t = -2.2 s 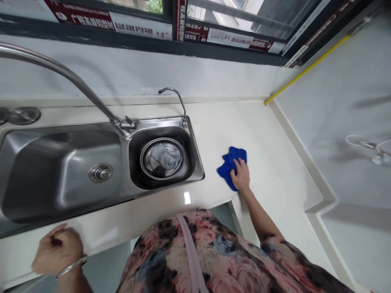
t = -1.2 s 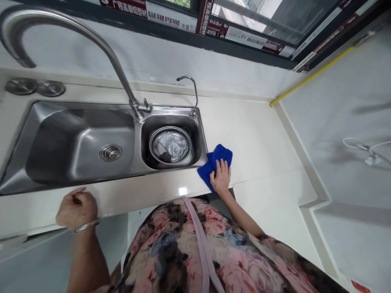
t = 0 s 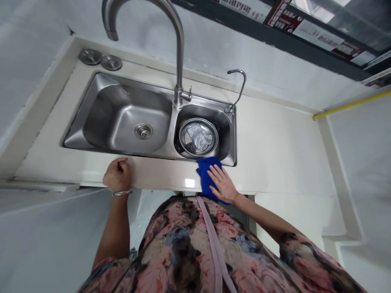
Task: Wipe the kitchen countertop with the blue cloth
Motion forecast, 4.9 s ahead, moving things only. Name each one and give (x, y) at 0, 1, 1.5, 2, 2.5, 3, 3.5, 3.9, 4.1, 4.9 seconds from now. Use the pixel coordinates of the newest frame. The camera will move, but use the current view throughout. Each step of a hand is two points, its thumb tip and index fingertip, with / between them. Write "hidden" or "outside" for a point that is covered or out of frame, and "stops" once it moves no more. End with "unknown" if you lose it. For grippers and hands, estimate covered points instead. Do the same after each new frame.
blue cloth: (210, 177) (211, 175) (173, 165) (168, 135) (164, 138) (172, 154) (243, 170) (249, 166) (250, 154) (240, 164)
left hand: (121, 163)/(124, 159) (121, 164)/(125, 161) (121, 166)/(124, 164) (119, 167)/(122, 165) (120, 166)/(123, 164) (120, 164)/(123, 161) (119, 163)/(121, 159) (119, 161)/(120, 157) (119, 161)/(119, 157) (147, 158)/(149, 154)
right hand: (210, 186)/(206, 171) (207, 170)/(202, 160) (168, 164)/(159, 156) (166, 130)/(162, 124) (161, 134)/(158, 131) (174, 160)/(173, 156) (245, 175)/(242, 168) (244, 172)/(244, 162) (246, 157)/(246, 149) (233, 172)/(234, 160)

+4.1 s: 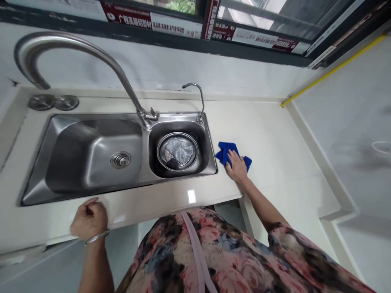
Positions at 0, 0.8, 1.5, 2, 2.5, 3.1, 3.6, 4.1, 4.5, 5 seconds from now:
blue cloth: (232, 157) (224, 170) (270, 150) (231, 152) (220, 167) (232, 160) (236, 163) (235, 163) (238, 163) (237, 174)
left hand: (92, 204)/(93, 198) (123, 192)/(126, 186) (176, 185)/(175, 177) (175, 182)/(174, 176) (170, 183)/(171, 178) (145, 195)/(147, 189) stops
right hand: (227, 162)/(226, 153) (218, 180)/(216, 168) (260, 149)/(266, 146) (222, 159)/(225, 147) (230, 171)/(231, 165) (247, 158)/(243, 159) (253, 174)/(252, 174) (229, 153)/(226, 148) (241, 169)/(235, 167) (250, 166)/(252, 159)

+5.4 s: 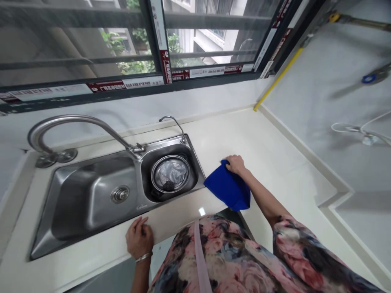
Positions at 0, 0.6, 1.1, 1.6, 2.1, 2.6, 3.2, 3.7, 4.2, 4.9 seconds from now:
blue cloth: (229, 186) (234, 157) (233, 157) (234, 162) (246, 148) (207, 134) (211, 173) (219, 172) (201, 139) (217, 146)
left hand: (143, 225)/(145, 219) (144, 225)/(145, 219) (144, 225)/(145, 219) (144, 226)/(145, 220) (137, 224)/(124, 224) (136, 222)/(124, 221) stops
right hand: (226, 164)/(225, 161) (244, 164)/(247, 158) (238, 171)/(236, 169) (230, 160)/(231, 152) (238, 143)/(243, 137) (200, 133)/(201, 126) (205, 180)/(198, 173) (209, 172)/(208, 161) (189, 139)/(188, 131) (211, 147)/(208, 140)

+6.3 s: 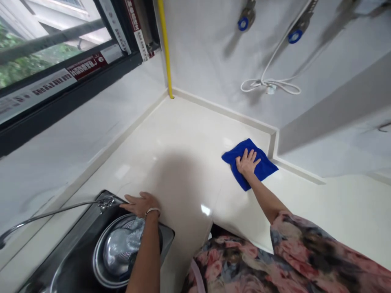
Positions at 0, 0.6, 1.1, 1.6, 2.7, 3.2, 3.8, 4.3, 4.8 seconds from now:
blue cloth: (249, 163) (207, 129) (194, 171) (247, 183) (204, 120) (185, 113) (170, 113) (154, 135) (128, 174)
right hand: (240, 157)/(247, 150) (198, 130)/(202, 121) (184, 177)/(183, 162) (238, 179)/(240, 167) (193, 117)/(200, 111) (174, 112)/(178, 104) (157, 112)/(163, 105) (142, 139)/(143, 127) (120, 187)/(108, 179)

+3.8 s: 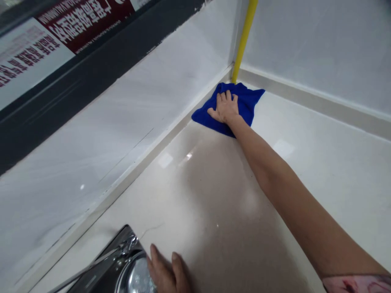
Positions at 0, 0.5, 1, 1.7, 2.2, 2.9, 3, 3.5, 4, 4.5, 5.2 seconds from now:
blue cloth: (227, 107) (200, 144) (160, 202) (172, 178) (171, 176) (135, 184) (147, 170) (191, 125) (191, 144) (127, 208) (187, 146)
left hand: (172, 255)/(150, 247) (173, 251)/(154, 243) (173, 248)/(155, 240) (175, 251)/(157, 242) (176, 252)/(159, 243) (178, 252)/(160, 243) (178, 253)/(159, 243) (178, 255)/(158, 245) (180, 252)/(161, 242) stops
right hand: (208, 106)/(217, 95) (183, 148)/(186, 129) (148, 221)/(135, 206) (156, 186)/(152, 173) (163, 164)/(162, 155) (128, 190)/(129, 195) (142, 176)/(141, 179) (185, 134)/(179, 129) (179, 154)/(181, 148) (123, 228)/(125, 222) (180, 158)/(178, 156)

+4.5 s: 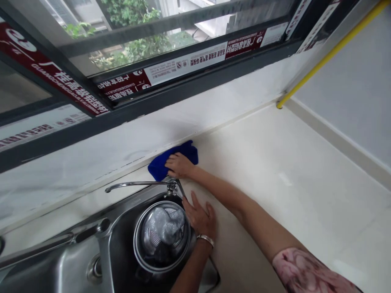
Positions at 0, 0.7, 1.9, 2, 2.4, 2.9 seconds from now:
blue cloth: (173, 160) (231, 135) (167, 165) (167, 166) (200, 153) (213, 151)
right hand: (168, 173)/(168, 170) (222, 141)/(219, 140) (159, 172)/(155, 170) (160, 172)/(156, 169) (194, 153)/(189, 150) (205, 150)/(206, 148)

